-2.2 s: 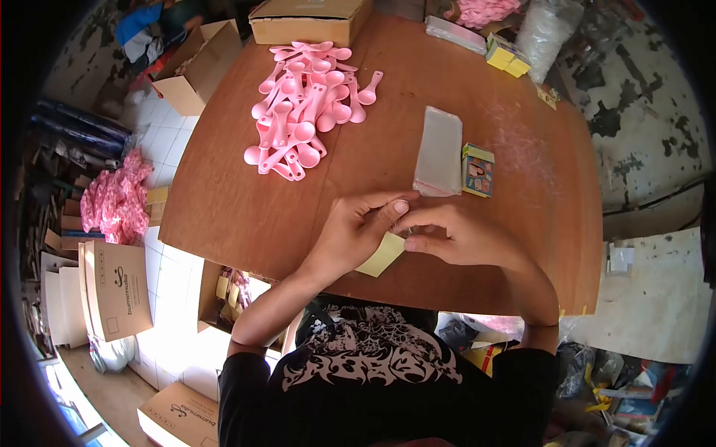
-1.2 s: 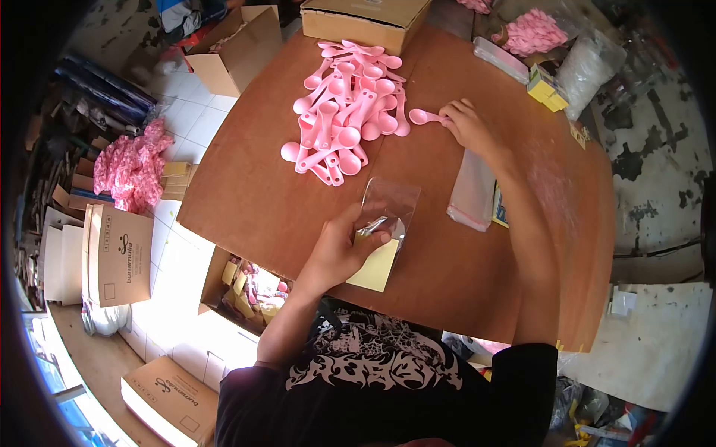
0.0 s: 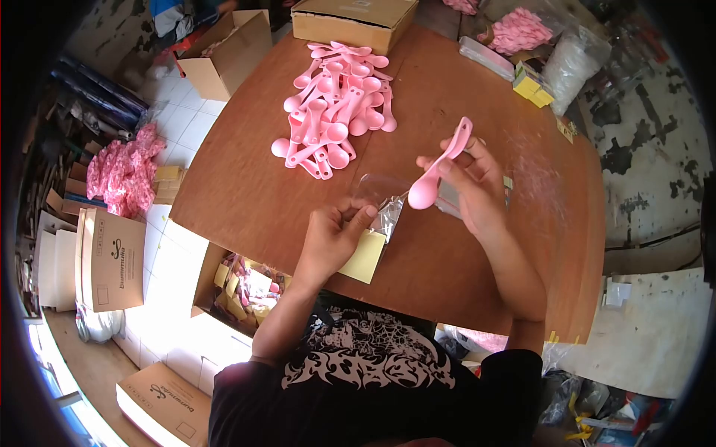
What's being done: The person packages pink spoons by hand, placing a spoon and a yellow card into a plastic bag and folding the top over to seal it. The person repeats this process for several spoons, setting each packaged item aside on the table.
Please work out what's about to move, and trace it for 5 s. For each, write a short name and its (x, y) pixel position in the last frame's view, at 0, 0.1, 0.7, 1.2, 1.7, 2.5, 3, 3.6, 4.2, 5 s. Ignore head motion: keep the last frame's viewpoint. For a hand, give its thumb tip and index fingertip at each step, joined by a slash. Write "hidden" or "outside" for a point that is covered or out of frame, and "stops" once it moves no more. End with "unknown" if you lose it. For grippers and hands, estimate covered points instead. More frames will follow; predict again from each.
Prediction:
clear plastic bag: (375, 227) (381, 231) (399, 229) (408, 241) (420, 255) (434, 238) (441, 213) (414, 230) (403, 248) (397, 243)
yellow card: (364, 257) (373, 261) (392, 255) (401, 265) (410, 263) (425, 259) (417, 258) (409, 256) (400, 257) (394, 252)
pink plastic spoon: (440, 168) (427, 178) (424, 187) (419, 240) (426, 260) (449, 237) (451, 215) (428, 231) (417, 231) (416, 227)
left hand: (372, 208)/(374, 209) (383, 213)/(385, 213) (397, 219)/(404, 217) (406, 216)/(416, 201) (403, 251)/(418, 239) (422, 217)/(427, 215) (436, 255)/(413, 172) (420, 239)/(420, 225) (387, 219)/(394, 211) (387, 225)/(389, 203)
right hand: (440, 160)/(441, 138) (427, 173)/(428, 151) (420, 183)/(444, 135) (427, 211)/(430, 199) (447, 244)/(447, 234) (530, 192)/(531, 173) (467, 208)/(468, 203) (436, 219)/(429, 214) (426, 227)/(419, 223) (415, 240)/(417, 224)

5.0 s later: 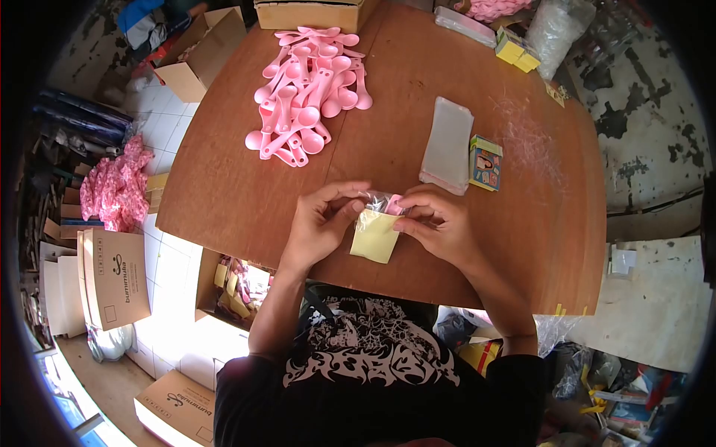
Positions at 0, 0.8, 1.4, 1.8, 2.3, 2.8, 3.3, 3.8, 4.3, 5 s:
clear plastic bag: hidden hidden (449, 146) (450, 147) (434, 204) (385, 231) (385, 220) (377, 242) (378, 245) (408, 237)
yellow card: hidden hidden hidden hidden (498, 164) (489, 164) (485, 179) (431, 199) (434, 213) (414, 239)
left hand: (366, 207)/(366, 184) (238, 291)/(234, 277) (343, 327)/(338, 319) outside (411, 261)/(418, 242) (378, 205)/(377, 188) (384, 206)/(378, 181) (396, 223)/(399, 196) (403, 229)/(409, 198) (422, 212)/(428, 197)
right hand: (398, 221)/(398, 203) (529, 436)/(513, 429) (455, 170)/(456, 167) (459, 163)/(457, 162) (444, 233)/(445, 229) (492, 186)/(494, 173) (520, 182)/(518, 176) (465, 191)/(464, 184) (467, 201)/(466, 194) (438, 227)/(434, 207)

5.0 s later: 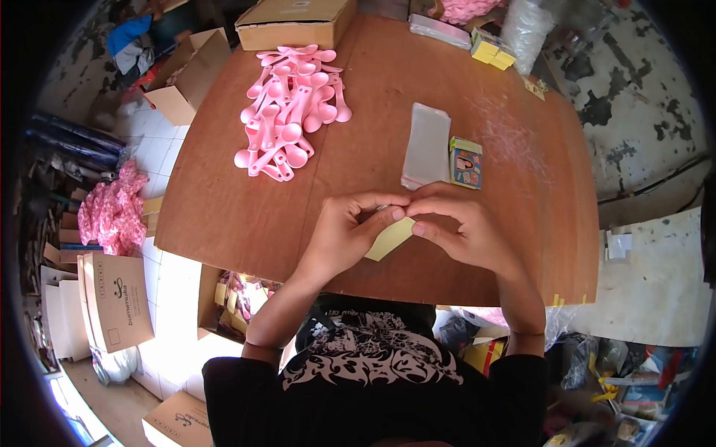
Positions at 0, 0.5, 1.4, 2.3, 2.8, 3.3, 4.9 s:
clear plastic bag: (387, 237) (379, 208) (343, 214) (355, 210) (369, 205) (393, 146) (401, 214)
yellow card: (390, 237) (364, 220) (334, 245) (346, 242) (366, 236) hidden (388, 241)
pink plastic spoon: (340, 102) (340, 102) (347, 101) (402, 124) (375, 178) (392, 146) (383, 222)
left hand: (399, 212)/(405, 198) (398, 218)/(399, 181) (345, 228)/(337, 197) (358, 223)/(352, 196) (381, 219)/(371, 192) (369, 204)/(339, 154) (379, 207)/(383, 184)
right hand: (415, 224)/(409, 206) (390, 221)/(380, 206) (355, 89)/(362, 84) (410, 107)/(427, 73) (378, 156)/(385, 136) (413, 136)/(409, 128) (517, 148)/(516, 141)

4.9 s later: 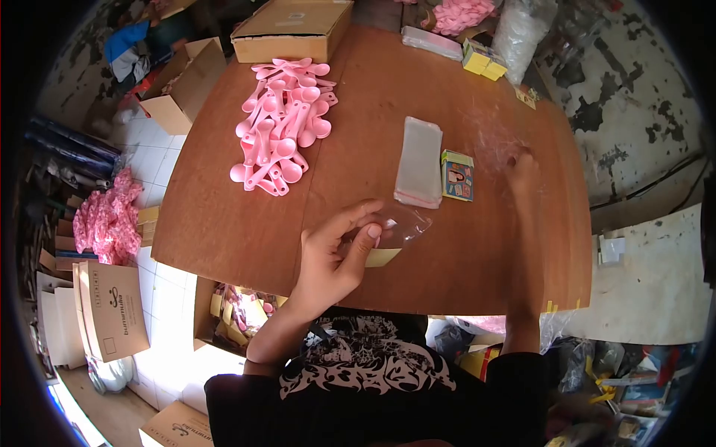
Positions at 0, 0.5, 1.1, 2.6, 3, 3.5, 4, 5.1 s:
clear plastic bag: (394, 230) (377, 227) (378, 248) hidden hidden hidden hidden hidden
yellow card: (381, 257) (376, 242) (377, 260) hidden hidden hidden hidden hidden
pink plastic spoon: (377, 238) (374, 230) (370, 222) hidden hidden hidden hidden hidden
clear plastic bag: hidden hidden hidden (417, 160) (417, 161) (417, 163) (392, 255) (378, 223)
left hand: (372, 224)/(376, 201) (371, 211)/(369, 185) (360, 213)/(370, 208) (252, 321)/(250, 309) (314, 340)/(321, 335) (372, 260)/(376, 243) (369, 255)/(371, 248) (366, 229)/(365, 209)
right hand: (507, 159)/(507, 152) (391, 223)/(391, 212) (404, 217)/(396, 213) (420, 188)/(424, 183) (429, 179)/(427, 178) (428, 179)/(427, 179) (462, 200)/(459, 191) (485, 172)/(492, 168)

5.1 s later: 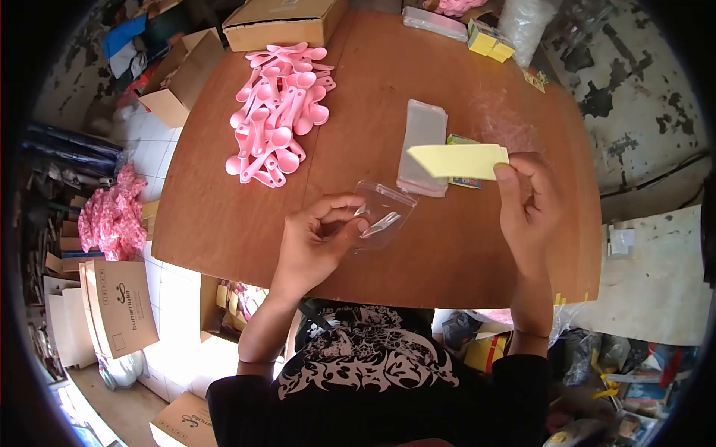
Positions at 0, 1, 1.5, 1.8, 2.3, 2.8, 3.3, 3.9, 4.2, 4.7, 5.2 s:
clear plastic bag: (378, 217) (364, 217) (389, 233) (374, 238) (376, 246) (377, 256) (377, 248) (372, 224) (381, 229) (371, 242) (368, 252)
yellow card: (456, 161) (473, 171) (435, 195) (418, 201) (417, 207) (394, 229) (380, 238) (372, 217) (382, 224) (370, 237) (368, 253)
yellow card: (461, 161) (475, 173) (437, 196) (422, 198) (420, 203) (401, 220) (421, 209) (465, 162) stops
left hand: (366, 223)/(365, 201) (350, 218)/(348, 196) (376, 225)/(378, 201) (368, 225)/(369, 202) (371, 228)/(373, 205) (381, 231)/(384, 206) (376, 234)/(380, 209) (360, 214)/(361, 191) (373, 223)/(376, 198) (370, 227)/(370, 201) (370, 227)/(377, 218)
right hand: (496, 162)/(503, 158) (495, 182)/(500, 177) (471, 199)/(475, 195) (457, 186)/(453, 186) (453, 192)/(450, 193) (427, 206)/(426, 208) (445, 196)/(443, 195) (480, 187)/(477, 168) (417, 218)/(412, 205) (405, 225)/(398, 213) (389, 236)/(377, 228)

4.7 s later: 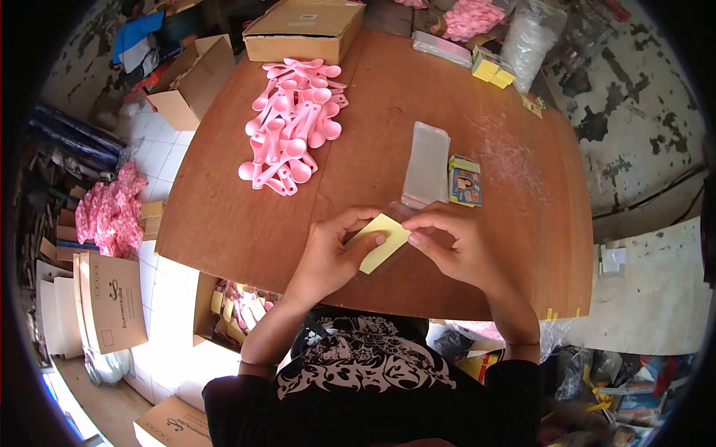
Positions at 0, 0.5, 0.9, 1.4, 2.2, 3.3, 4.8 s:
clear plastic bag: (380, 248) (378, 257) (363, 238) (315, 242) (353, 229) (381, 240) (399, 234)
yellow card: (379, 244) (378, 258) (345, 255) (307, 278) (343, 259) (373, 263) (387, 263)
pink plastic spoon: (280, 162) (280, 162) (280, 162) (276, 167) (402, 153) (393, 226) (402, 239)
left hand: (379, 235)/(381, 212) (381, 235)/(387, 227) (376, 238)/(380, 219) (316, 253)/(306, 226) (356, 235)/(346, 203) (369, 207)/(382, 201) (369, 216)/(381, 195)
right hand: (412, 233)/(407, 222) (398, 243)/(388, 235) (376, 253)/(362, 243) (290, 158)/(283, 152) (387, 157)/(386, 145) (385, 213)/(383, 199) (523, 170)/(523, 155)

